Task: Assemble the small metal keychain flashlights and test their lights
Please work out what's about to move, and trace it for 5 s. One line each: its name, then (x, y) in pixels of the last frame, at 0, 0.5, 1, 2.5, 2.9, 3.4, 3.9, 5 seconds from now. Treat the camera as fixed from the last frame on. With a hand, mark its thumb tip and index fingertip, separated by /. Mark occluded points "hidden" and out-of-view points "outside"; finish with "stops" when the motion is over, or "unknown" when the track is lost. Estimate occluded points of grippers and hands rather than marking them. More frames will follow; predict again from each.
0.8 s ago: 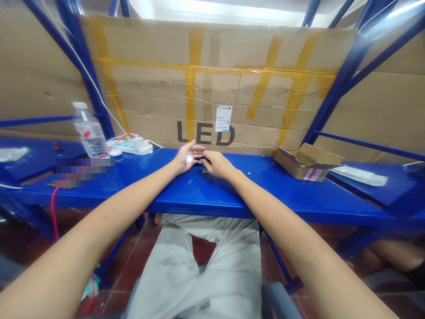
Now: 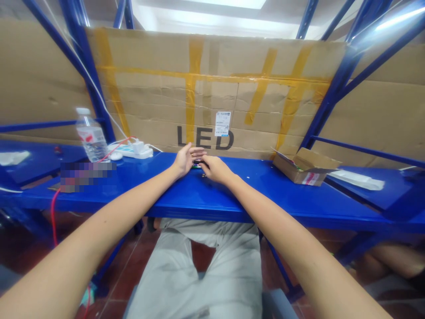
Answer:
left hand: (191, 142)/(204, 149) (191, 141)/(203, 149) (190, 141)/(203, 150) (189, 140)/(202, 150) (189, 140)/(202, 150) (194, 141)/(202, 151) (198, 165)/(196, 165) (194, 169)/(192, 168)
right hand: (201, 164)/(200, 165) (201, 163)/(201, 164) (201, 164)/(201, 164) (202, 164)/(200, 164) (202, 164)/(199, 162) (203, 163)/(199, 160) (209, 165)/(208, 167) (207, 170)/(206, 170)

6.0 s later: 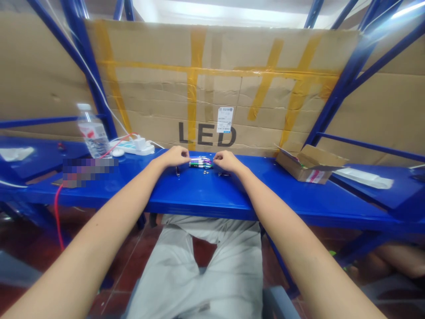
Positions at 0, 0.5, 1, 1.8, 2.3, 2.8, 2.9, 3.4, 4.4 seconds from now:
left hand: (191, 161)/(188, 162) (186, 175)/(180, 171) (209, 158)/(206, 156) (206, 175)/(208, 176) (210, 161)/(211, 160) (209, 160)/(211, 159) (209, 160)/(211, 159) (209, 161)/(211, 160) (204, 172)/(202, 172)
right hand: (215, 162)/(213, 163) (221, 167)/(219, 168) (210, 163)/(210, 164) (215, 166)/(213, 163) (214, 165)/(209, 164) (213, 162)/(208, 162) (213, 162)/(208, 162) (213, 160)/(209, 161) (215, 172)/(208, 171)

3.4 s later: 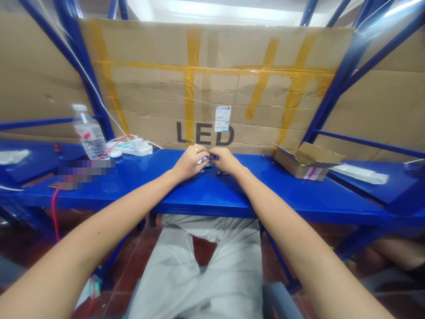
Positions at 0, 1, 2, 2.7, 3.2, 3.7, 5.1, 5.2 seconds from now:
left hand: (208, 160)/(209, 159) (202, 172)/(200, 172) (205, 162)/(205, 162) (203, 159)/(205, 160) (195, 171)/(197, 172) (202, 163)/(203, 162) (201, 164)/(204, 165) (202, 167)/(204, 167)
right hand: (212, 159)/(208, 160) (214, 171)/(207, 170) (210, 170)/(206, 168) (210, 170)/(207, 169) (210, 170)/(209, 169) (211, 170)/(206, 169) (211, 166)/(210, 166) (211, 167)/(211, 166)

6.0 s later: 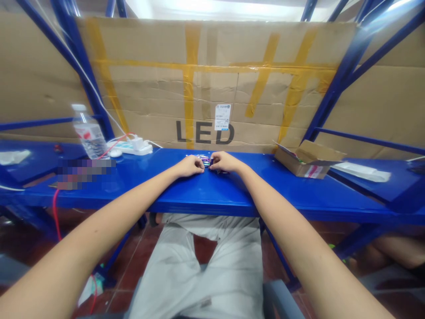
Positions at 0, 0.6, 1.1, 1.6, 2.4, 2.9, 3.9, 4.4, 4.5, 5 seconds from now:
left hand: (204, 172)/(204, 171) (205, 162)/(207, 159) (207, 163)/(209, 160) (202, 156)/(200, 155) (208, 161)/(207, 160) (205, 159)/(205, 163) (206, 160)/(207, 160) (208, 160)/(208, 158) (207, 158)/(207, 158) (206, 161)/(205, 162)
right hand: (211, 169)/(214, 163) (211, 170)/(210, 165) (209, 170)/(206, 166) (209, 166)/(210, 165) (210, 159)/(209, 158) stops

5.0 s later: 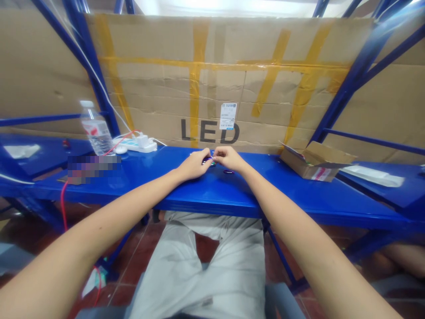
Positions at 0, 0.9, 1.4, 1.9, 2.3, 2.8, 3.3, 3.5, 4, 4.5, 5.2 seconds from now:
small purple flashlight barrel piece: (228, 171) (228, 171) (228, 171) (228, 171) (228, 171) (228, 171) (228, 171) (226, 170) (214, 162) (211, 162) hidden
right hand: (213, 160)/(216, 160) (215, 158)/(217, 159) (215, 159)/(215, 161) (214, 161)/(217, 161) (213, 160)/(215, 161) (213, 161)/(218, 161) (230, 178)/(228, 171) (225, 173)/(226, 172) (218, 166)/(214, 166) (216, 164)/(210, 168) (215, 164)/(208, 167)

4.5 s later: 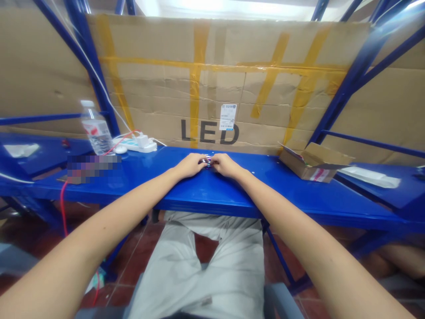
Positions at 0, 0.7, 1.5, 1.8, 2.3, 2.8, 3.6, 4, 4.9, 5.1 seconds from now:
left hand: (207, 164)/(211, 164) (207, 163)/(210, 164) (206, 163)/(206, 164) (206, 162)/(206, 163) (206, 163)/(208, 161) (204, 163)/(207, 160) (206, 144)/(206, 157) (194, 139)/(207, 156) (191, 147)/(201, 153) (187, 145)/(199, 152)
right hand: (215, 164)/(210, 168) (214, 165)/(208, 167) (211, 168)/(211, 164) (215, 165)/(212, 168) (215, 162)/(212, 163) (220, 158)/(218, 155) (214, 159)/(209, 161) (212, 157)/(207, 161) (208, 159)/(204, 163) (207, 159)/(204, 164)

